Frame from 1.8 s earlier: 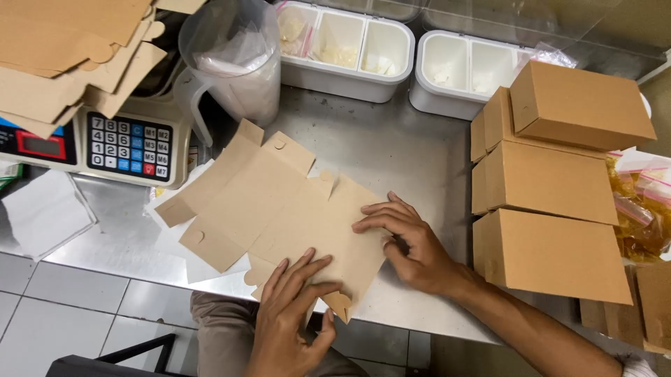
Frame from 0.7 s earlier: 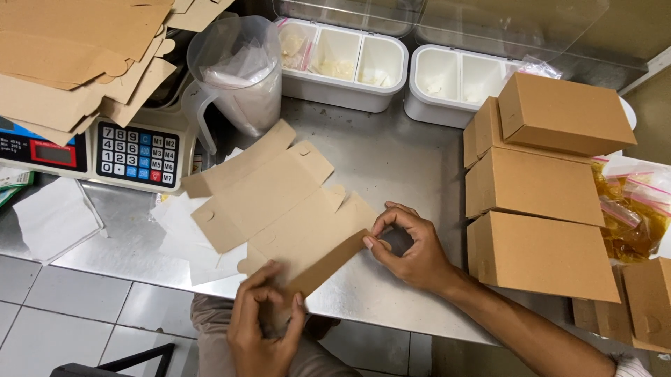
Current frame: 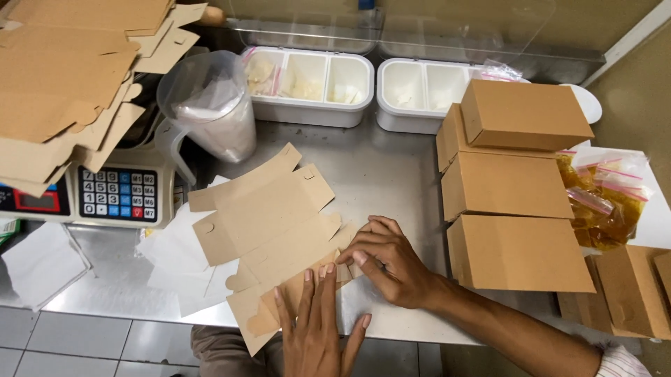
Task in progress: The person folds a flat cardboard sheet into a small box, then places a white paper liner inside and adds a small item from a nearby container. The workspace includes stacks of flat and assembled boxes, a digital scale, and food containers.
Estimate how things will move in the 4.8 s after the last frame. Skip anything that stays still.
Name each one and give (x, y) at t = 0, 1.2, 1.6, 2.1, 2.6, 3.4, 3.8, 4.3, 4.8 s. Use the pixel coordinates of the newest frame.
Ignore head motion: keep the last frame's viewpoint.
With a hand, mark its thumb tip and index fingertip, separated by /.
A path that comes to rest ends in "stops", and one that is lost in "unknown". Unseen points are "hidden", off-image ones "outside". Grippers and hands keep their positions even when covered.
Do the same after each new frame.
left hand: (368, 313)/(331, 270) (379, 326)/(345, 278) (375, 325)/(352, 282) (375, 327)/(345, 287) (375, 328)/(344, 290) (371, 330)/(346, 290) (372, 327)/(347, 288) (372, 334)/(347, 290) (262, 355)/(237, 323)
right hand: (356, 255)/(338, 266) (342, 248)/(338, 213) (351, 262)/(338, 212) (354, 278)/(335, 214) (349, 266)/(334, 213) (347, 257)/(334, 210) (353, 275)/(332, 214) (353, 279)/(332, 217) (346, 258)/(331, 223)

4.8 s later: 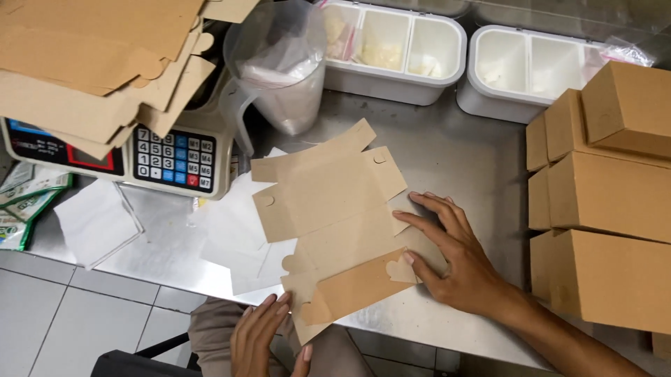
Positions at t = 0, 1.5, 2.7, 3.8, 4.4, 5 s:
brown die-cut cardboard box blank: (341, 223) (334, 223) (332, 222) (334, 223) (332, 228) (349, 255)
left hand: (309, 343)/(286, 307) (317, 288)/(307, 257) (331, 319)/(316, 254) (317, 282)/(317, 255) (336, 320)/(328, 285) (349, 348)/(358, 349)
right hand: (409, 255)/(396, 215) (410, 281)/(339, 300) (404, 277)/(337, 297) (401, 277)/(340, 296) (365, 299)/(351, 271) (441, 303)/(430, 279)

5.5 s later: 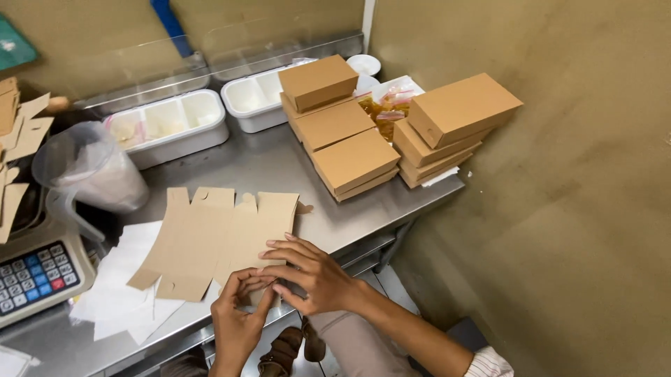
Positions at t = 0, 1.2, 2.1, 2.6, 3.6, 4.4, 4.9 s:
left hand: (274, 287)/(264, 273) (267, 258)/(272, 257) (269, 257)/(264, 247) (267, 263)/(265, 256) (261, 270)/(263, 268) (263, 277)/(263, 269) (261, 277)/(263, 270)
right hand: (274, 288)/(260, 271) (284, 258)/(290, 253) (279, 264)/(272, 233) (272, 267)/(266, 242) (277, 269)/(283, 266) (276, 275)/(278, 269) (305, 240)/(303, 204)

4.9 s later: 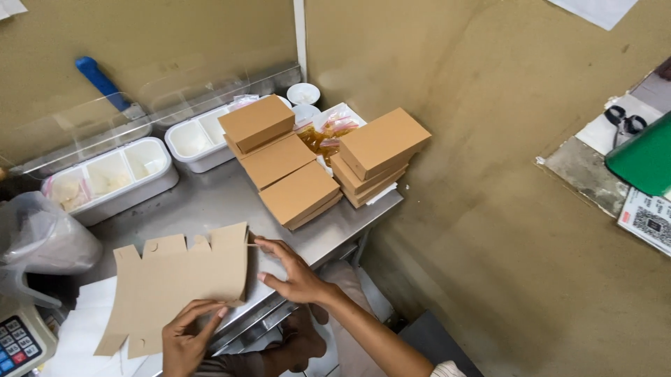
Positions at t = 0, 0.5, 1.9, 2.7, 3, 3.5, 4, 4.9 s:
brown die-cut cardboard box blank: (180, 283) (185, 285) (182, 256) (197, 256) (211, 247) (216, 247) (194, 254) (177, 289)
left hand: (225, 314)/(226, 306) (234, 325)/(232, 325) (225, 268)/(229, 281) (231, 285)/(227, 276) (239, 284)/(238, 272) (241, 290)/(241, 284) (238, 291)/(235, 297) (232, 304)/(228, 290)
right hand: (260, 276)/(256, 241) (259, 254)/(254, 233) (241, 297)/(235, 294) (252, 265)/(252, 272) (254, 274)/(263, 277) (258, 280)/(267, 279) (243, 272)/(242, 254) (250, 285)/(220, 257)

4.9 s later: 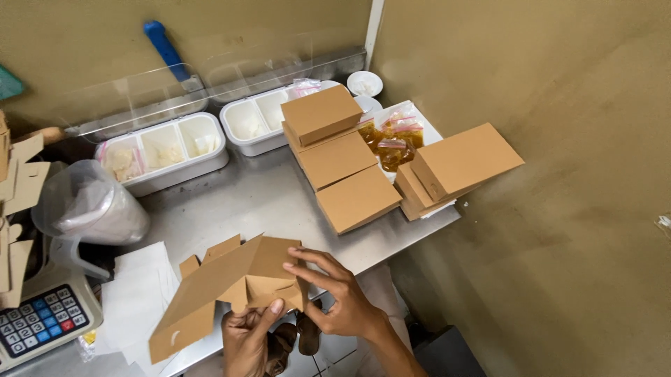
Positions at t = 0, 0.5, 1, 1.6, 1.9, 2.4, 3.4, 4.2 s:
brown die-cut cardboard box blank: (233, 285) (235, 279) (251, 281) (244, 286) (243, 289) (247, 293) (246, 291) (225, 264)
left hand: (280, 303)/(275, 287) (285, 288)/(280, 278) (293, 303)/(294, 295) (293, 302)/(286, 303) (296, 300)/(291, 297) (292, 294)/(279, 306) (267, 308)/(259, 281) (270, 282)/(275, 275)
right hand: (307, 294)/(285, 264) (313, 286)/(306, 281) (318, 292)/(310, 264) (311, 289)/(310, 289) (307, 287)/(304, 284) (306, 308)/(303, 264) (294, 293)/(287, 258) (275, 274)/(280, 221)

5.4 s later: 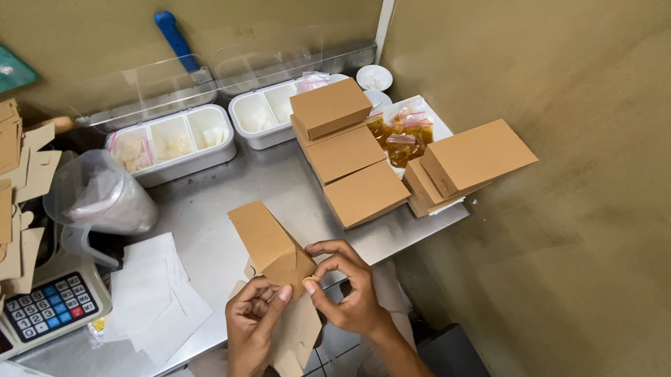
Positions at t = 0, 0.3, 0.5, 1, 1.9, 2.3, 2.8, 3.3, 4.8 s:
brown die-cut cardboard box blank: (279, 274) (275, 277) (273, 277) (276, 274) (259, 248) (277, 252) (262, 275) (248, 287) (252, 283)
left hand: (288, 289)/(284, 296) (292, 289)/(289, 294) (293, 290)/(288, 296) (297, 290)/(290, 296) (291, 307)/(306, 302) (290, 299)/(303, 286) (263, 300)/(276, 273) (273, 288)/(256, 268) (284, 293)/(275, 269)
right hand: (309, 281)/(316, 280) (308, 279)/(311, 277) (304, 278)/(307, 273) (305, 273)/(303, 263) (343, 301)/(336, 221) (311, 291)/(328, 221) (284, 322)/(285, 273) (299, 298)/(298, 267) (306, 286)/(307, 269)

